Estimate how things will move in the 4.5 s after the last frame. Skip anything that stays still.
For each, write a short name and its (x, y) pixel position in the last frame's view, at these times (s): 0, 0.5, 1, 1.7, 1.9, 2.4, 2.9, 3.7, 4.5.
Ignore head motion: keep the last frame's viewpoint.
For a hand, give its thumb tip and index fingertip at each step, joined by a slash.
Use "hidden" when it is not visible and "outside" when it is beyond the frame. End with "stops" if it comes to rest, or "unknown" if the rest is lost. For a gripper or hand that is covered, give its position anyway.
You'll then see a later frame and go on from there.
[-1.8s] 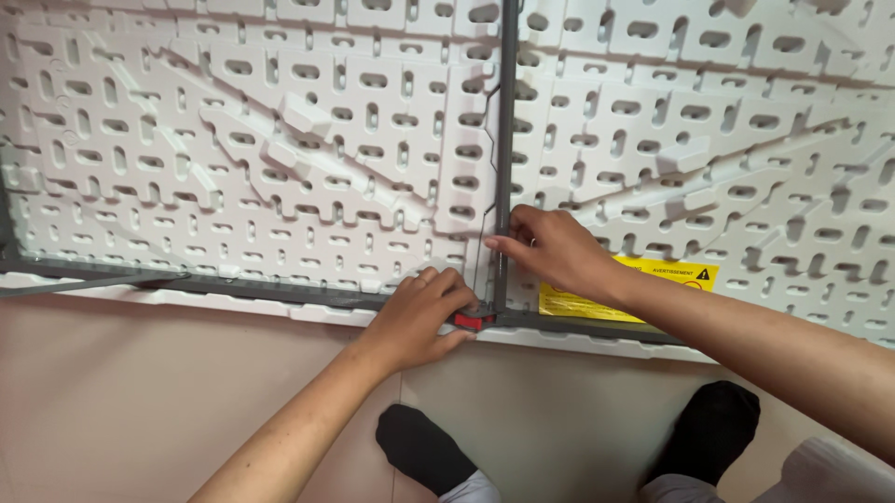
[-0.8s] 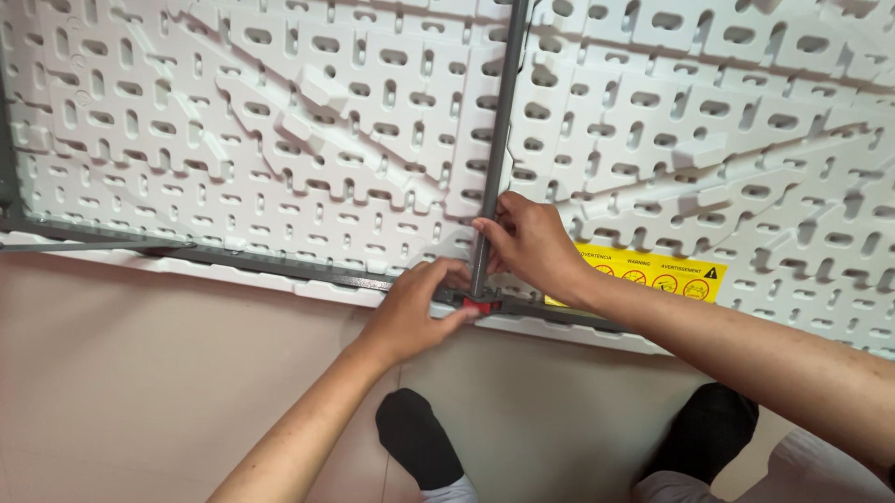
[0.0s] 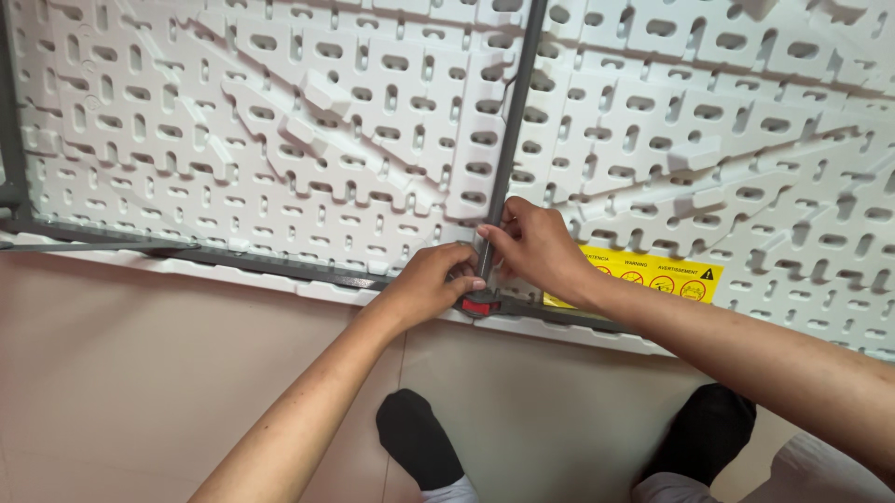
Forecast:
straight gray metal rod: (512, 126) (527, 87) (527, 58) (494, 94) (507, 104) (503, 119) (487, 124) (487, 113) (490, 105)
left hand: (482, 284)/(470, 275) (481, 281)/(471, 270) (477, 280)/(467, 270) (470, 297)/(467, 281) (463, 308)/(455, 298) (459, 305)/(455, 305) (456, 301)/(448, 303) (465, 315)/(464, 285) (466, 307)/(484, 274)
right hand: (482, 229)/(500, 236) (482, 227)/(503, 235) (490, 170)/(524, 174) (488, 82)/(496, 75) (498, 89)/(521, 82) (500, 90)/(512, 91) (483, 99)/(488, 102) (481, 99)/(500, 114) (480, 96)/(502, 119)

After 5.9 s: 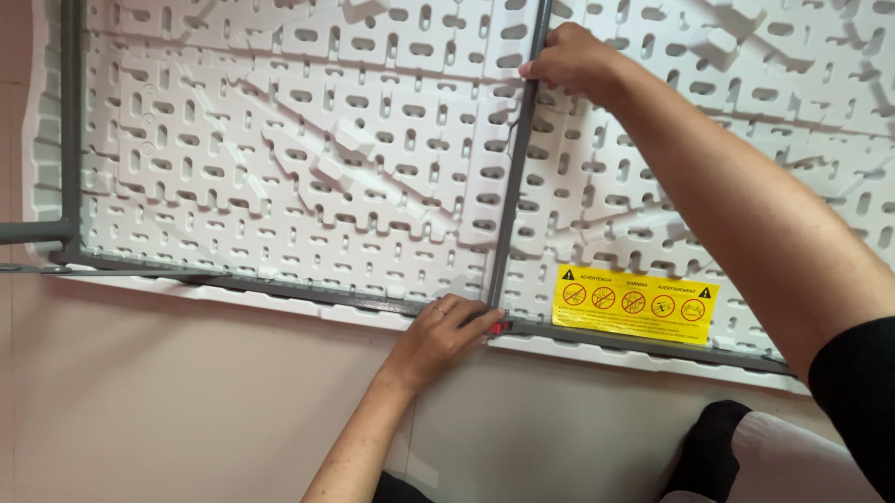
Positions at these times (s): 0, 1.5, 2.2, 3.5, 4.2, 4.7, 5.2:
straight gray metal rod: (522, 140) (514, 139) (506, 147) (529, 154) (523, 158) (527, 163) (530, 166)
left hand: (480, 340)/(500, 307) (477, 333)/(494, 303) (490, 322)/(481, 284) (533, 182)/(519, 181) (533, 181)/(514, 179) (547, 162)/(513, 147) (544, 157)/(521, 128)
right hand: (524, 69)/(535, 72) (510, 60)/(533, 75) (503, 87)/(525, 89) (514, 343)/(520, 305) (515, 325)/(516, 307) (508, 331)/(519, 305) (516, 322)/(520, 306)

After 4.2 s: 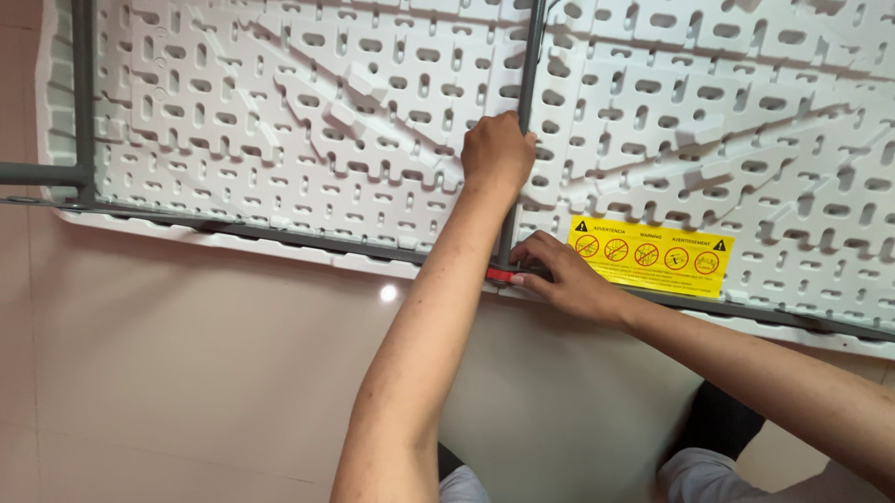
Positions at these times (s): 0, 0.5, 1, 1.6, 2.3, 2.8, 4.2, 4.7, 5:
straight gray metal rod: (524, 109) (528, 113) (531, 118) (522, 126) (503, 160) (508, 171) (556, 76) stops
left hand: (534, 137)/(515, 136) (548, 115)/(514, 101) (545, 111)/(522, 81) (531, 145)/(511, 118) (499, 291)/(489, 265) (492, 291)/(488, 261) (490, 282)/(475, 264) (492, 281)/(485, 275) (494, 280)/(488, 272)
right hand: (514, 281)/(515, 264) (507, 286)/(518, 263) (515, 279)/(519, 264) (508, 239)/(519, 241) (507, 232)/(519, 241) (505, 223)/(521, 229) (550, 283)/(560, 273) (523, 283)/(540, 273) (527, 281)/(540, 270)

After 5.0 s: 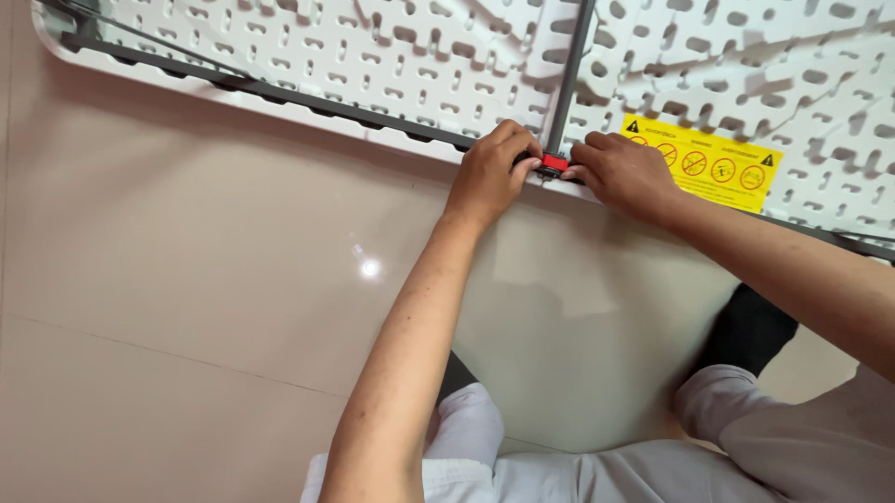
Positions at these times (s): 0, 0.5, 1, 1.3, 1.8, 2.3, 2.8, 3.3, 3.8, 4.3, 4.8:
straight gray metal rod: (573, 67) (573, 67) (573, 67) (573, 67) (573, 67) (573, 67) (573, 67) (573, 67) (573, 67) outside outside
left hand: (538, 165)/(534, 154) (570, 139)/(537, 106) (574, 158)/(547, 119) (584, 161)/(547, 119) (649, 173)/(682, 149) (651, 169)/(652, 172) (570, 181)/(628, 149) (561, 183)/(623, 152) (570, 157)/(599, 100) (550, 147)/(548, 114) (543, 158)/(542, 126)
right hand: (566, 174)/(579, 167) (728, 131)/(703, 99) (815, 229)/(796, 211) (868, 260)/(856, 262) (848, 256)/(851, 251) (834, 256)/(838, 254) (814, 268)/(832, 241) (811, 271)/(826, 242) (829, 261)/(838, 244) (566, 75)/(589, 92) (556, 101)/(566, 119)

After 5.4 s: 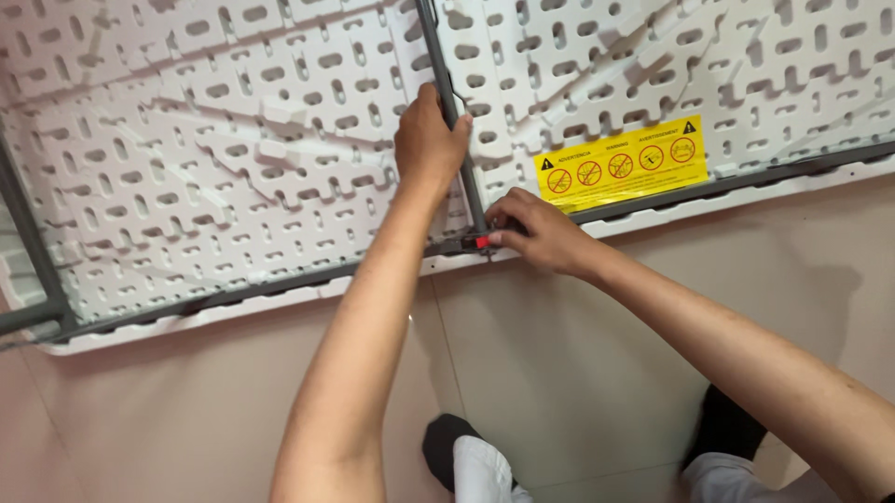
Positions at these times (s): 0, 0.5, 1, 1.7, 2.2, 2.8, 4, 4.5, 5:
straight gray metal rod: (449, 103) (460, 104) (449, 141) (449, 141) (449, 141) (449, 141) (449, 141) (449, 141) (498, 157)
left hand: (471, 117)/(442, 105) (465, 119)/(440, 100) (465, 179)/(449, 154) (472, 254)/(464, 246) (468, 250)/(456, 249) (468, 267)/(450, 236) (500, 256)/(465, 234) (493, 246)/(467, 220) (490, 179)/(474, 178)
right hand: (492, 241)/(491, 223) (497, 254)/(504, 224) (494, 251)/(502, 227) (499, 245)/(502, 234) (493, 251)/(497, 238) (518, 250)/(512, 223) (564, 250)/(548, 217) (558, 252)/(548, 218) (550, 256)/(546, 222)

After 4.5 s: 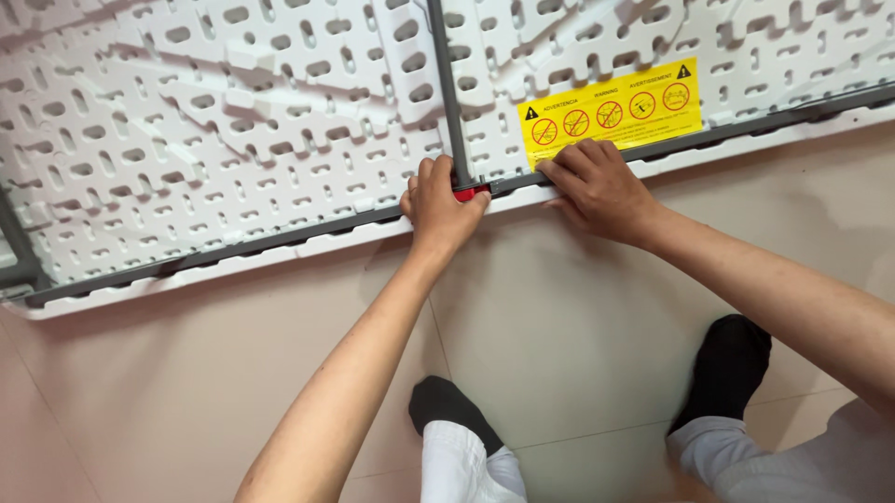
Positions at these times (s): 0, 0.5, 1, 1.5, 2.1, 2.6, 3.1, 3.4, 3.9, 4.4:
straight gray metal rod: (446, 81) (479, 83) (494, 84) (501, 78) (485, 68) (474, 57) (486, 62) (480, 68) (456, 57) (560, 65)
left hand: (483, 198)/(456, 170) (478, 122)/(462, 122) (479, 123)/(472, 138) (477, 127)/(471, 143) (479, 119)/(461, 149) (474, 125)/(460, 148) (474, 101)/(448, 117) (462, 106)/(443, 120) (423, 112)/(407, 132) (514, 284)/(492, 275)
right hand: (551, 204)/(541, 166) (543, 208)/(539, 171) (537, 211)/(541, 172) (535, 216)/(539, 177) (541, 206)/(536, 184) (539, 204)/(528, 179) (527, 216)/(534, 182) (533, 220)/(534, 188) (563, 120)/(545, 99) outside

